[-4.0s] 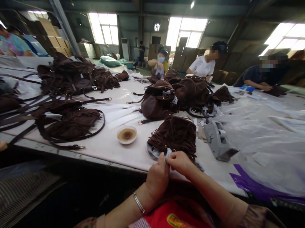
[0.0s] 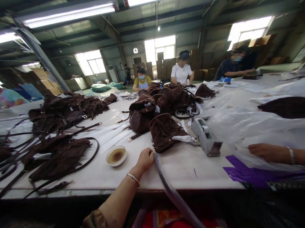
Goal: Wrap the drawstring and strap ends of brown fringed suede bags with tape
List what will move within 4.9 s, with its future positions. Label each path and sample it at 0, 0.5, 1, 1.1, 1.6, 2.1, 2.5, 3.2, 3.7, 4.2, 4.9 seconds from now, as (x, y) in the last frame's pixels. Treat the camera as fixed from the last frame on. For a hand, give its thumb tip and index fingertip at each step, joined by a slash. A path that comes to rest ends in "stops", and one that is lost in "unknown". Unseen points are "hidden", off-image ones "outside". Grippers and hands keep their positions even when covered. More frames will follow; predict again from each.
plastic-sleeved bag strap: (173, 193) (182, 203) (184, 193) (185, 190) (187, 192) (193, 191) (191, 196) (189, 193) (187, 191) (178, 180) (175, 182)
left hand: (154, 153)/(154, 155) (160, 155)/(159, 162) (159, 159)/(158, 158) (159, 158)/(158, 158) (160, 156)/(158, 154) (169, 165)/(171, 167) (174, 171)/(173, 170) (162, 165)/(165, 162) (162, 156)/(161, 158) (164, 157)/(162, 160) (158, 149)/(158, 151)

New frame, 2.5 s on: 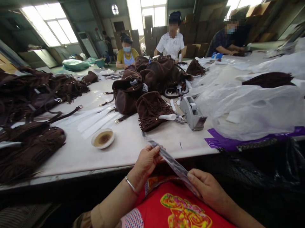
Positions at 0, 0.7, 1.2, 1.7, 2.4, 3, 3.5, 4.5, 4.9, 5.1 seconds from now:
plastic-sleeved bag strap: (174, 165) (173, 163) (172, 162) (164, 154) (162, 156) (160, 156) (164, 162) (167, 158) (162, 173) (145, 164)
left hand: (160, 147)/(159, 146) (149, 143)/(152, 140) (149, 135)/(149, 137) (152, 136)/(149, 138) (146, 128)/(145, 130) (141, 127)/(143, 127) (144, 127)/(144, 130) (139, 123)/(136, 123) (161, 175)/(155, 175) (131, 160)/(127, 165)
right hand: (187, 174)/(191, 188) (189, 175)/(195, 191) (187, 175)/(192, 190) (169, 162)/(173, 169) (167, 165)/(169, 174) (166, 166)/(169, 175) (148, 146)/(149, 142) (196, 184)/(197, 195) (175, 179)/(174, 188) (187, 178)/(185, 187)

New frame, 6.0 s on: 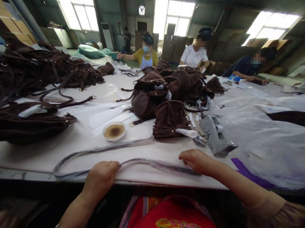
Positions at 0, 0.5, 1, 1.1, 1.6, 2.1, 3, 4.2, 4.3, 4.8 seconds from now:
plastic-sleeved bag strap: (88, 170) (83, 173) (87, 167) (89, 171) (97, 168) (117, 177) (98, 173) (91, 185) (91, 185) (89, 186)
left hand: (120, 166)/(119, 169) (122, 170)/(120, 175) (134, 167)/(139, 155) (155, 173)/(157, 162) (165, 170)/(164, 170) (176, 170)/(174, 174) (161, 162)/(163, 157) (183, 178)/(182, 178) (183, 176)/(181, 176) (186, 170)/(181, 169)
right hand: (185, 160)/(181, 162) (148, 170)/(145, 170) (170, 164)/(169, 167) (168, 165)/(168, 167) (181, 165)/(179, 166) (202, 169)/(196, 165) (198, 166)/(198, 170) (190, 171)/(190, 177) (187, 171)/(188, 176) (190, 169)/(186, 170)

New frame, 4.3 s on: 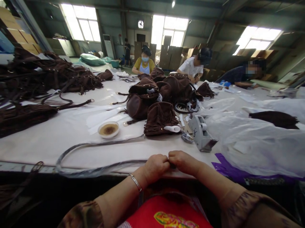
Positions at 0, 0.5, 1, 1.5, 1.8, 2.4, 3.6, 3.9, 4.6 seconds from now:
plastic-sleeved bag strap: (83, 173) (82, 174) (76, 176) (72, 175) (66, 173) (124, 142) (73, 176) (77, 174) (83, 171)
left hand: (168, 168)/(167, 168) (171, 163)/(168, 162) (168, 166)/(170, 161) (168, 159)/(170, 159) (163, 161)/(162, 158) (162, 156)/(165, 156) (161, 161)/(162, 159) stops
right hand: (172, 163)/(173, 168) (174, 160)/(171, 162) (172, 162)/(170, 165) (173, 153)/(173, 159) (167, 154)/(167, 155) (167, 153)/(164, 151) (166, 151)/(166, 153) (161, 150)/(164, 151) (164, 150)/(164, 151)

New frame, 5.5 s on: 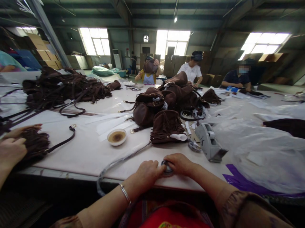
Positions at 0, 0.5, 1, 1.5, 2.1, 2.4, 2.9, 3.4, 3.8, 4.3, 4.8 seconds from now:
plastic-sleeved bag strap: (105, 171) (112, 168) (121, 168) (127, 169) (169, 165) (170, 164) (168, 164) (168, 163) (166, 168) stops
left hand: (160, 175)/(163, 168) (166, 173)/(167, 171) (164, 171)/(168, 170) (167, 174)/(170, 173) (168, 175)/(169, 174) (165, 174)/(168, 172) (163, 171)/(166, 170) (165, 175)/(166, 172) (161, 174)/(161, 173) (164, 173)/(164, 171) (162, 171)/(163, 170)
right hand: (168, 164)/(166, 165) (170, 163)/(170, 163) (170, 160)/(170, 161) (171, 161)/(172, 162) (171, 161)/(173, 164) (168, 161)/(170, 160) (167, 161)/(170, 159) (167, 161)/(169, 160) (166, 163)/(168, 164) (167, 162)/(169, 162) (167, 161)/(169, 161)

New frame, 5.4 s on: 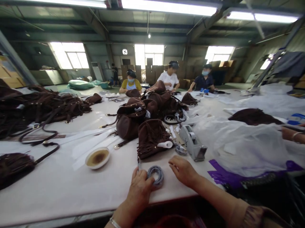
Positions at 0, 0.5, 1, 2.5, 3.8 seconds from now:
plastic-sleeved bag strap: (155, 175) (155, 174) (155, 175) (142, 161) (151, 166)
brown paper strip: hidden hidden (173, 130) (163, 165) (146, 165)
left hand: (153, 183)/(154, 182) (153, 182)/(153, 181) (155, 182)/(152, 180) (138, 167)/(143, 166) (149, 174)/(148, 178)
right hand: (171, 162)/(169, 163) (174, 136)/(172, 137) (175, 135)/(173, 136) (168, 169)/(169, 173) (152, 171)/(151, 172)

